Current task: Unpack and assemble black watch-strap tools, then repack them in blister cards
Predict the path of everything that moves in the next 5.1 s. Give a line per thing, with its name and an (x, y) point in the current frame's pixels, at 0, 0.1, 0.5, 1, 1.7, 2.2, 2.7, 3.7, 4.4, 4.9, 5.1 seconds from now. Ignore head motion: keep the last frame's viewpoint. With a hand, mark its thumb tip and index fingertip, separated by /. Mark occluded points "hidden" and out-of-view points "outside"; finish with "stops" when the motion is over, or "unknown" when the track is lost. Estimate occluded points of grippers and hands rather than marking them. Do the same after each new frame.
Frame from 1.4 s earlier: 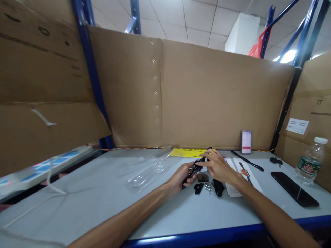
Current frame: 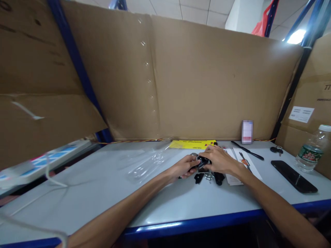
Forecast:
black two-handled spokeshave tool: (201, 162) (202, 162) (202, 160) (201, 159) (195, 150) (195, 152) (198, 157) (199, 165) (200, 167) stops
small black cap plate: (203, 161) (204, 160) (203, 159) (202, 157) (195, 149) (196, 151) (199, 155) hidden hidden hidden hidden
small silver screw: hidden hidden hidden hidden hidden hidden (206, 152) hidden (200, 161) stops
left hand: (204, 160)/(198, 166) (204, 160)/(198, 166) (205, 159)/(196, 166) (205, 157)/(196, 163) (195, 149)/(192, 156) (194, 153)/(193, 157) (198, 156)/(196, 160) (205, 163)/(199, 169) (205, 163)/(197, 169) (203, 166)/(197, 169) (204, 167)/(198, 169)
right hand: (204, 166)/(199, 159) (204, 166)/(199, 159) (205, 163)/(200, 158) (205, 160)/(199, 155) (208, 155)/(207, 155) (210, 161)/(210, 163) (207, 154)/(207, 155) (206, 161)/(197, 160) (204, 160)/(197, 161) (201, 162)/(198, 160) (200, 162)/(201, 161)

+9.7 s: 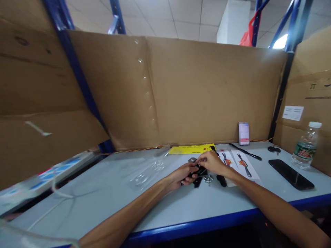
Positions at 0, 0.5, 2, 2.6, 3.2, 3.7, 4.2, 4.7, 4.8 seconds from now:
right hand: (200, 163)/(194, 164) (201, 161)/(200, 163) (198, 162)/(201, 167) stops

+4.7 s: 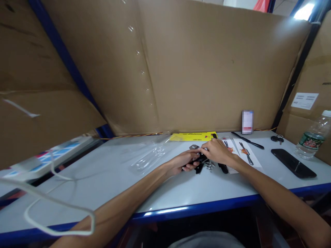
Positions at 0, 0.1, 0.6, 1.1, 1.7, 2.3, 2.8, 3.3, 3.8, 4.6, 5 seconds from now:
black two-handled spokeshave tool: (201, 157) (201, 157) (201, 158) (202, 147) (200, 140) (200, 140) (202, 143) stops
left hand: (201, 156)/(204, 154) (201, 156)/(204, 154) (202, 157)/(206, 154) (199, 150)/(205, 145) (199, 143)/(201, 138) (201, 143)/(202, 140) (202, 144)/(204, 141) (202, 144)/(204, 141) (201, 142)/(203, 140) (203, 145)/(203, 140) (204, 144)/(204, 139)
right hand: (200, 148)/(204, 154) (201, 148)/(205, 153) (201, 150)/(205, 151) (202, 142)/(202, 148) (203, 130)/(203, 142) (202, 133)/(204, 144) (200, 134)/(205, 147) stops

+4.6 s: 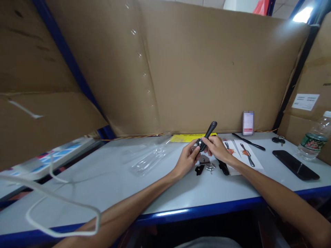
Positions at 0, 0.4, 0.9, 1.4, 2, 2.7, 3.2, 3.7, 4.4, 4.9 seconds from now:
black two-handled spokeshave tool: (202, 143) (203, 144) (203, 143) (202, 143) (201, 141) (211, 132) (256, 136) (244, 144) stops
small black cap plate: (201, 143) (202, 144) (201, 143) (202, 143) (202, 140) (213, 130) hidden hidden hidden hidden
left hand: (204, 145)/(204, 141) (205, 145)/(205, 140) (205, 145)/(204, 143) (204, 145)/(204, 140) (202, 143)/(205, 141) (203, 143)/(201, 133) (198, 150)/(204, 149) (194, 148)/(200, 148) (195, 150)/(201, 149) (187, 144)/(192, 142)
right hand: (201, 136)/(205, 148) (202, 135)/(206, 148) (202, 135)/(206, 148) (202, 134)/(205, 150) (204, 133)/(207, 150) (214, 125)/(213, 130) (252, 134)/(255, 134) (239, 142)/(240, 142) (254, 146)/(252, 143) (253, 145)/(252, 145)

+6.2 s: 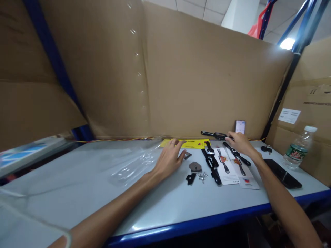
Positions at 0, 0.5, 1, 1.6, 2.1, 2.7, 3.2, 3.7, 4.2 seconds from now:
black two-handled spokeshave tool: (236, 153) (236, 153) (236, 153) (236, 153) (237, 153) (209, 141) (192, 170) (199, 152) (201, 145)
black two-handled spokeshave tool: (220, 136) (241, 144) (242, 152) stops
clear plastic blister shell: (133, 167) (133, 167) (136, 160) (171, 130) (178, 162) (176, 170) (178, 180) (175, 158) hidden
left hand: (186, 150)/(188, 143) (180, 157)/(187, 155) (167, 152)/(157, 148) (177, 133)/(171, 127) (179, 138)/(189, 140) (184, 141)/(196, 147) (193, 148)/(204, 159) (183, 138)/(200, 144) unknown
right hand: (227, 139)/(227, 141) (243, 147)/(243, 149) (240, 147)/(243, 149) (240, 157)/(244, 156) (241, 158)/(241, 157) (216, 143)/(219, 144) (204, 159)/(198, 154) (211, 149)/(213, 149) (209, 146)/(215, 153)

